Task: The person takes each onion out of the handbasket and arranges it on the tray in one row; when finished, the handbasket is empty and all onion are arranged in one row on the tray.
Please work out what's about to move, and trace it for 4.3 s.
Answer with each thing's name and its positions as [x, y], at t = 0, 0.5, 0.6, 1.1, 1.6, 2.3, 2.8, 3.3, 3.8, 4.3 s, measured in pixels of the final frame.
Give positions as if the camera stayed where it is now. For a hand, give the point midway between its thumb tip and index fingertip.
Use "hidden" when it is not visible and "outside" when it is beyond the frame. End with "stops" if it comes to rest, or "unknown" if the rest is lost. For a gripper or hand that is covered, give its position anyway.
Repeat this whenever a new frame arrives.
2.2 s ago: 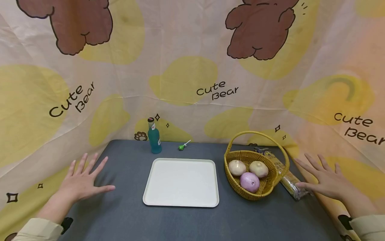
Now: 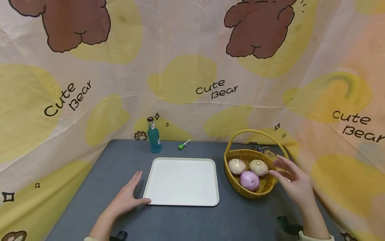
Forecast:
purple onion: [250, 181] [250, 181] [250, 181] [249, 181] [250, 180] [245, 172] [230, 169] [215, 168] [201, 166] [192, 165]
left hand: [144, 186] [147, 190] [147, 190] [149, 192] [149, 192] unknown
right hand: [273, 166] [250, 174] [248, 176] [246, 180] [245, 180] [242, 173] [227, 170] [212, 169] [198, 167] [189, 166]

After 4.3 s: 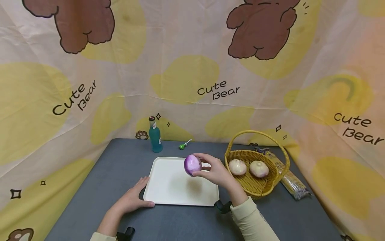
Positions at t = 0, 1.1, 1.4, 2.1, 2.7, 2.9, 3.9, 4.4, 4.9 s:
purple onion: [193, 165] [177, 166] [171, 167] [164, 172] stops
right hand: [190, 166] [173, 165] [167, 167] [160, 171] [158, 172] [159, 172] [177, 167] [199, 164] [219, 163]

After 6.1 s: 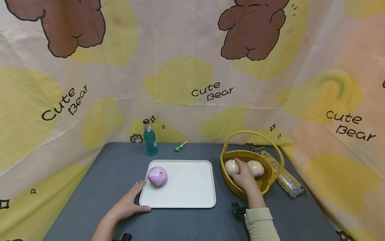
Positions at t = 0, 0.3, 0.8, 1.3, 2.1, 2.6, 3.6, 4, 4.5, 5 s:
pale cream onion: [233, 168] [233, 168] [234, 165] [232, 161] [217, 161] [207, 165] [188, 170] [184, 174] [181, 176] [181, 177]
right hand: [231, 165] [231, 166] [233, 163] [231, 161] [216, 161] [205, 164] [186, 169] [181, 172] [178, 173] unknown

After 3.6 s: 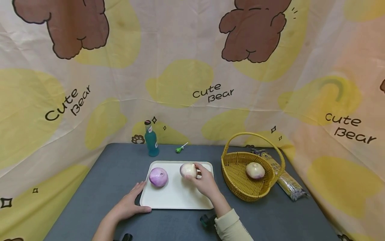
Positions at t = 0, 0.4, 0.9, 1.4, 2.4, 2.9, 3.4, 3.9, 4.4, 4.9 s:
pale cream onion: [189, 171] [184, 175] [182, 177] stops
right hand: [187, 170] [182, 173] [179, 174] unknown

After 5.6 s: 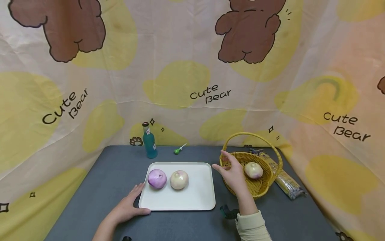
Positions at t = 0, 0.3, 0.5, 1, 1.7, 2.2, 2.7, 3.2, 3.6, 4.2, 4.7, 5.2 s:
cream onion with purple patch: [253, 171] [253, 171] [253, 171] [253, 171] [254, 169] [251, 166] [250, 163] [245, 161] [240, 161] [226, 162] [216, 166] [209, 169]
right hand: [215, 159] [227, 157] [235, 156] [243, 158] [248, 165] [247, 165] [246, 161] [242, 160] [236, 161] [222, 163] [211, 167] [203, 170]

